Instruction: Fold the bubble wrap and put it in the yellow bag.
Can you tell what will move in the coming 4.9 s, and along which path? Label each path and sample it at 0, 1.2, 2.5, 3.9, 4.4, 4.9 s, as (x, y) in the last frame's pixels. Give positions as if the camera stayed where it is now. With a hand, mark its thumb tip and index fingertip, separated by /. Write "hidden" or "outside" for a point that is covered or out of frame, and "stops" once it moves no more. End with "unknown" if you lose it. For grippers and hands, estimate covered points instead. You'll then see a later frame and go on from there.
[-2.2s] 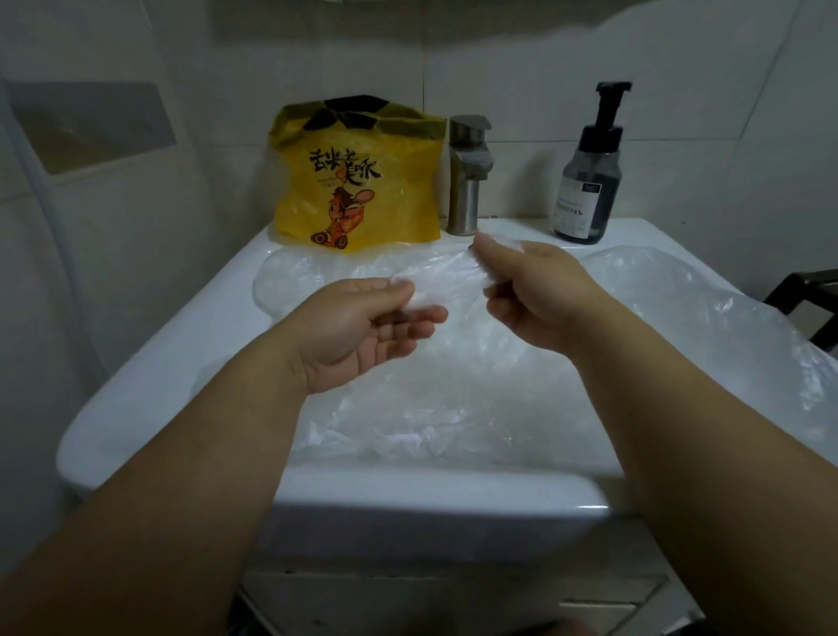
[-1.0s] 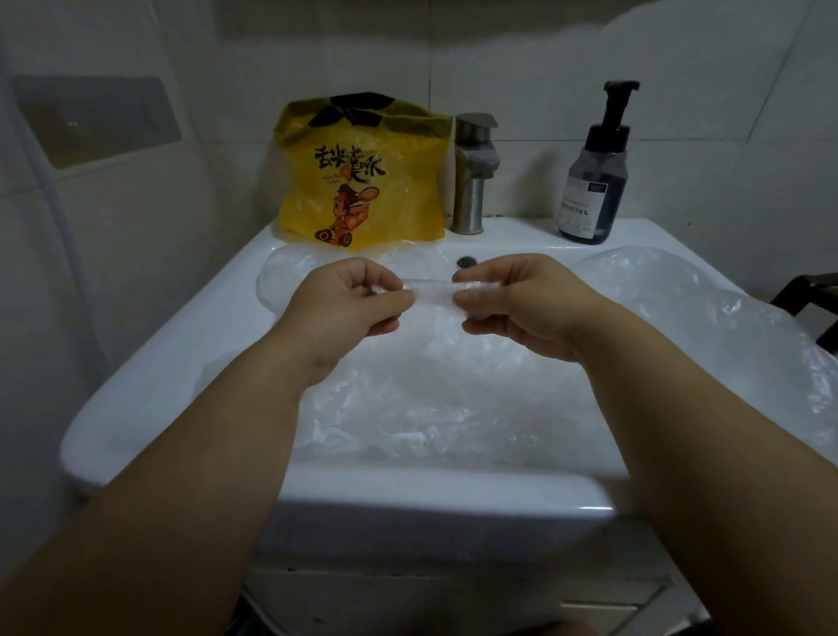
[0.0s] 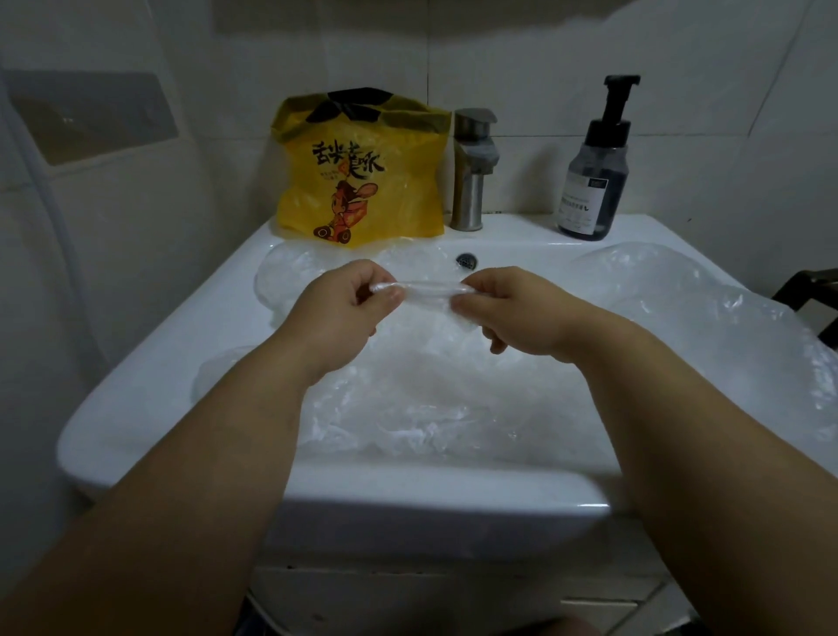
clear plastic wrap: (426, 291) (438, 267) (457, 269) (381, 82) hidden hidden
left hand: (401, 283)/(403, 292) (398, 272)/(396, 265) (460, 299)/(445, 335) (276, 77)/(286, 77) (298, 107)/(307, 105) (313, 271)/(308, 276)
right hand: (449, 289)/(448, 305) (477, 251)/(459, 253) (423, 253)/(438, 291) (396, 43)/(407, 54) (377, 73)/(405, 99) (383, 169)/(405, 199)

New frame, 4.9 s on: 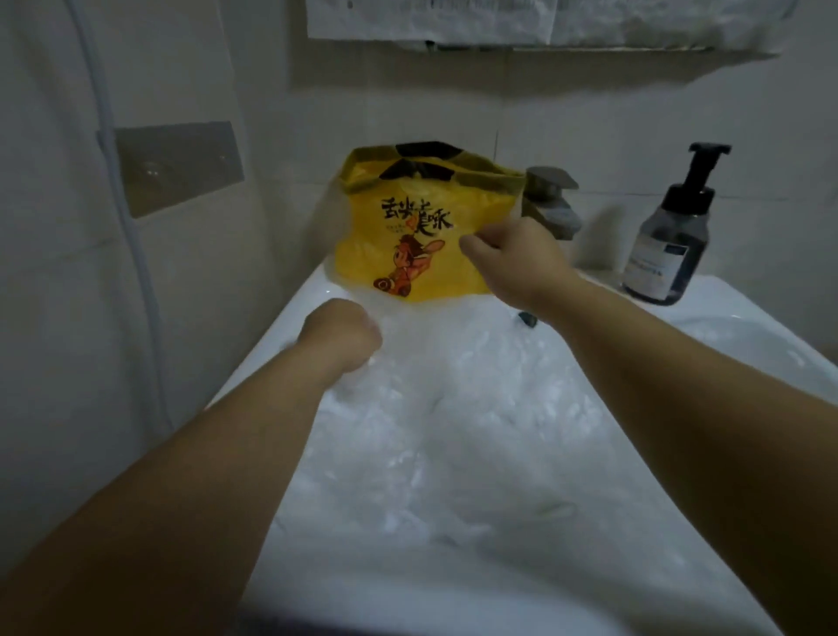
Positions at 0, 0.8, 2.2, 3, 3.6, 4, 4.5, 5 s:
clear plastic wrap: (393, 334) (506, 311) (492, 331) (498, 323) (485, 340) (461, 298) (458, 294) (479, 337)
left hand: (375, 327)/(366, 329) (446, 280)/(437, 257) (550, 349)/(546, 356) (447, 296)/(469, 305) (437, 275)/(459, 314) (397, 268)/(438, 307) (361, 270)/(416, 285) (392, 280)/(445, 301)
right hand: (463, 234)/(489, 269) (577, 282)/(547, 287) (473, 375)/(499, 303) (591, 318)/(574, 322) (542, 311)/(529, 340) (534, 318)/(510, 341) (525, 329)/(495, 317) (546, 308)/(529, 328)

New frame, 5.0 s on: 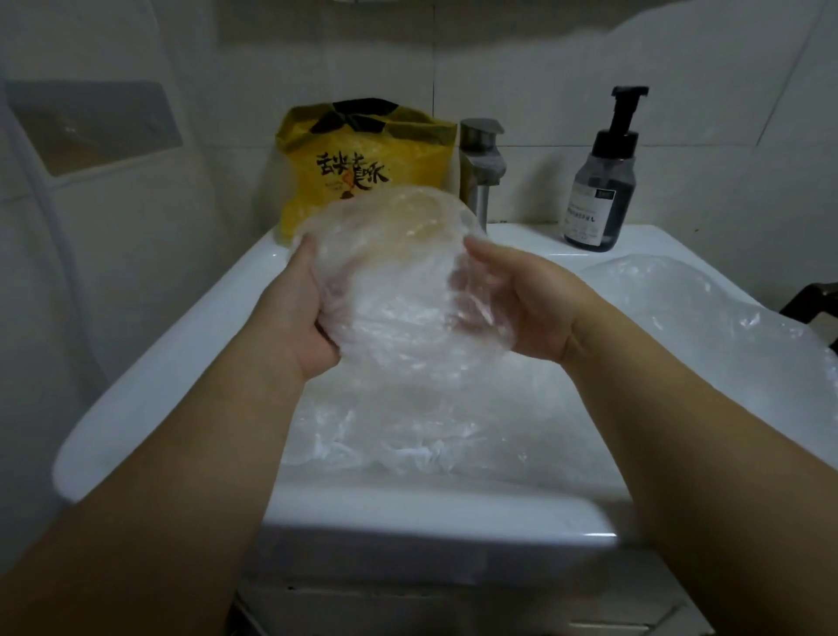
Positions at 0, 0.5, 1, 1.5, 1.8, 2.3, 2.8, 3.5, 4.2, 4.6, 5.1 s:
clear plastic wrap: (406, 278) (439, 272) (419, 281) (422, 281) (413, 271) (364, 243) (374, 229) (366, 267) (383, 302) (385, 298) (411, 293)
left hand: (318, 226)/(374, 246) (365, 251)/(373, 225) (369, 270)/(359, 266) (370, 240)/(387, 267) (369, 289)/(379, 262) (437, 269)/(435, 290) (368, 239)/(398, 243) (325, 222)/(348, 216) (338, 274)/(345, 272) (377, 287)/(386, 286) (413, 287)/(437, 279)
right hand: (457, 240)/(445, 261) (515, 234)/(505, 206) (480, 255)/(488, 270) (489, 248)/(483, 243) (484, 264)/(482, 255) (409, 304)/(408, 319) (406, 300)/(406, 307) (409, 343)/(422, 356) (416, 335)/(388, 253) (388, 301)/(388, 324) (406, 283)/(449, 266)

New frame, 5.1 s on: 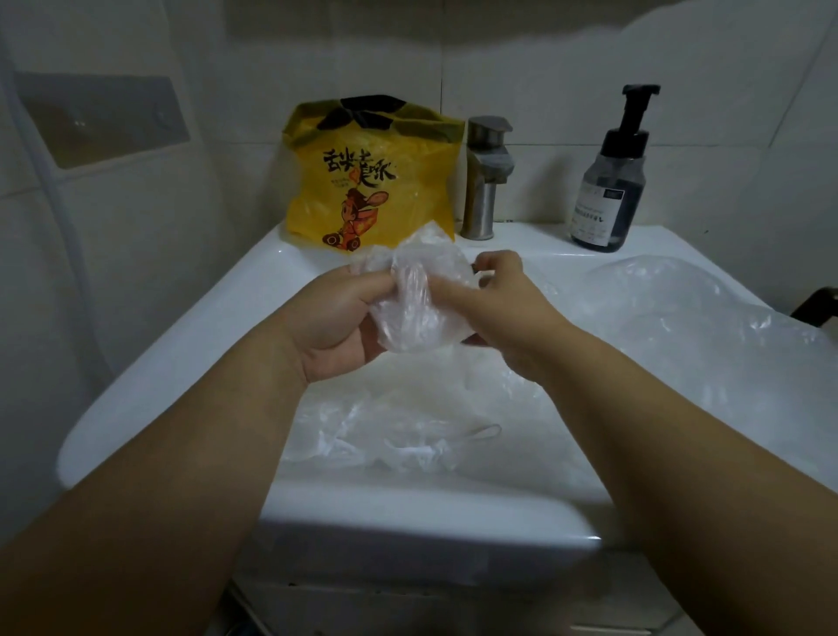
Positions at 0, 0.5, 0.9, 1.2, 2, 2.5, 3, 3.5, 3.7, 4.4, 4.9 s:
clear plastic wrap: (416, 291) (421, 302) (428, 274) (439, 283) (426, 286) (385, 250) (390, 256) (422, 254) (427, 261) stops
left hand: (418, 284)/(443, 277) (410, 284)/(423, 280) (409, 278)/(417, 263) (401, 289)/(423, 266) (404, 301)/(404, 264) (441, 253)/(466, 277) (362, 209)/(393, 224) (381, 244)/(376, 219) (387, 260)/(411, 255) (411, 264)/(396, 266) (397, 250)/(399, 259)
right hand: (412, 281)/(455, 265) (417, 280)/(461, 236) (441, 273)/(430, 256) (464, 282)/(454, 262) (440, 306)/(434, 300) (405, 294)/(398, 302) (420, 274)/(411, 278) (468, 261)/(450, 254) (456, 238)/(446, 250) (455, 256)/(456, 261) (452, 262)/(439, 267)

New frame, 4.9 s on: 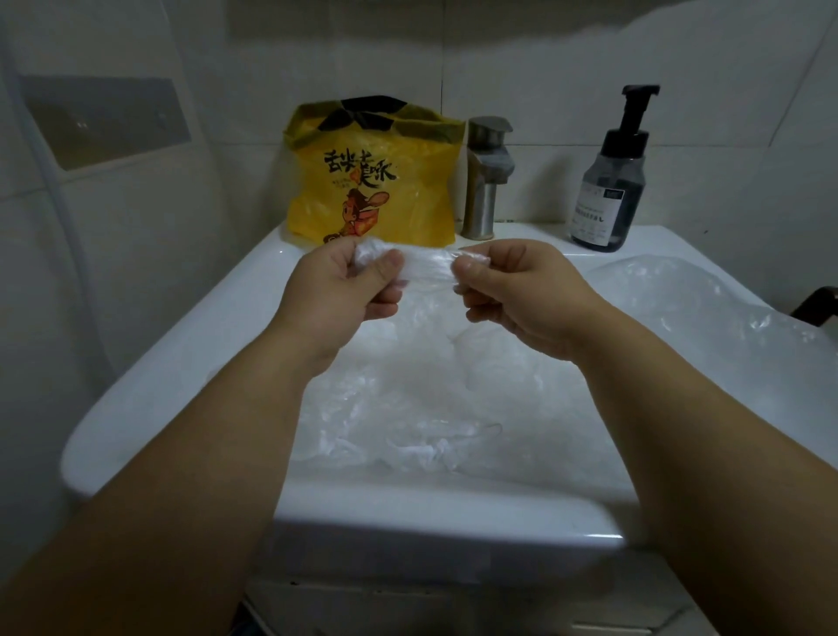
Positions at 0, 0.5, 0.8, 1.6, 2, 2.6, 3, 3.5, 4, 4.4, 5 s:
clear plastic wrap: (423, 264) (428, 260) (422, 259) (386, 262) (380, 269) (383, 292) (346, 229) (335, 86) hidden hidden hidden
clear plastic wrap: hidden hidden hidden hidden hidden hidden hidden (473, 323) (473, 323) (473, 323) (463, 237)
left hand: (398, 250)/(400, 259) (404, 262)/(409, 257) (393, 260)/(405, 251) (397, 217)/(407, 238) (386, 223)/(436, 248) (326, 204)/(359, 270) (291, 142)/(323, 202) (278, 57)/(303, 90) (294, 90)/(306, 99) (386, 187)/(394, 189) (460, 259)/(438, 239)
right hand: (453, 262)/(440, 267) (467, 266)/(452, 258) (461, 259)/(451, 263) (413, 280)/(410, 308) (405, 290)/(400, 319) (405, 307)/(404, 332) (391, 232)/(391, 269) (391, 84)/(392, 119) (406, 90)/(440, 100) (461, 180)/(466, 200) (502, 242)/(499, 252)

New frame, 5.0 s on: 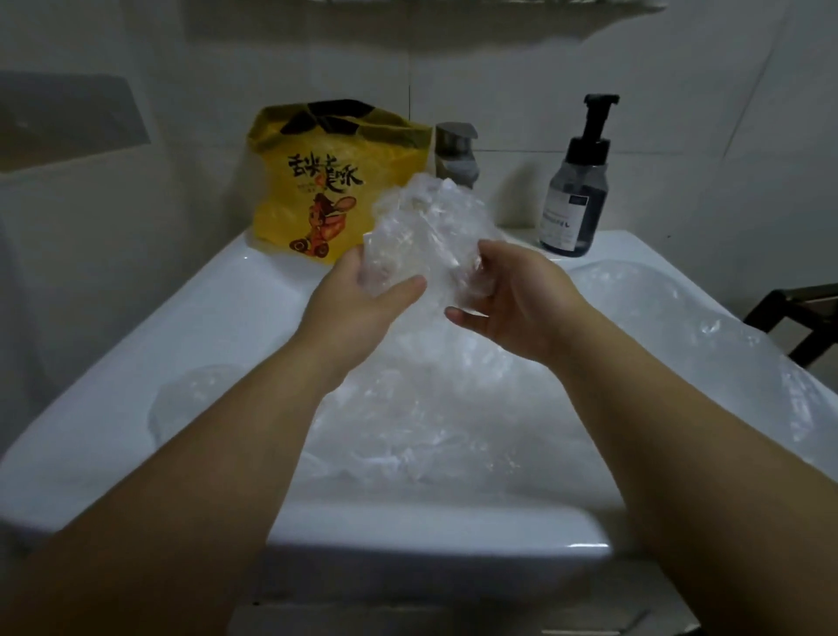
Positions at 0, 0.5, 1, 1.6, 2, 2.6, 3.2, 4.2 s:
clear plastic wrap: (429, 243) (416, 283) (409, 300) (421, 305) (432, 319) (371, 270) (388, 274) (402, 281)
left hand: (422, 266)/(401, 245) (397, 302)/(399, 293) (409, 280)/(352, 211) (376, 257)/(384, 261) (333, 275)/(310, 256) (338, 217)/(351, 232) (309, 220)/(324, 251) (337, 254)/(340, 247)
right hand: (465, 248)/(461, 259) (420, 313)/(443, 254) (444, 300)/(424, 274) (475, 269)/(461, 252) (472, 263)/(483, 272) (421, 265)/(404, 296) (453, 247)/(460, 233) (481, 245)/(473, 247)

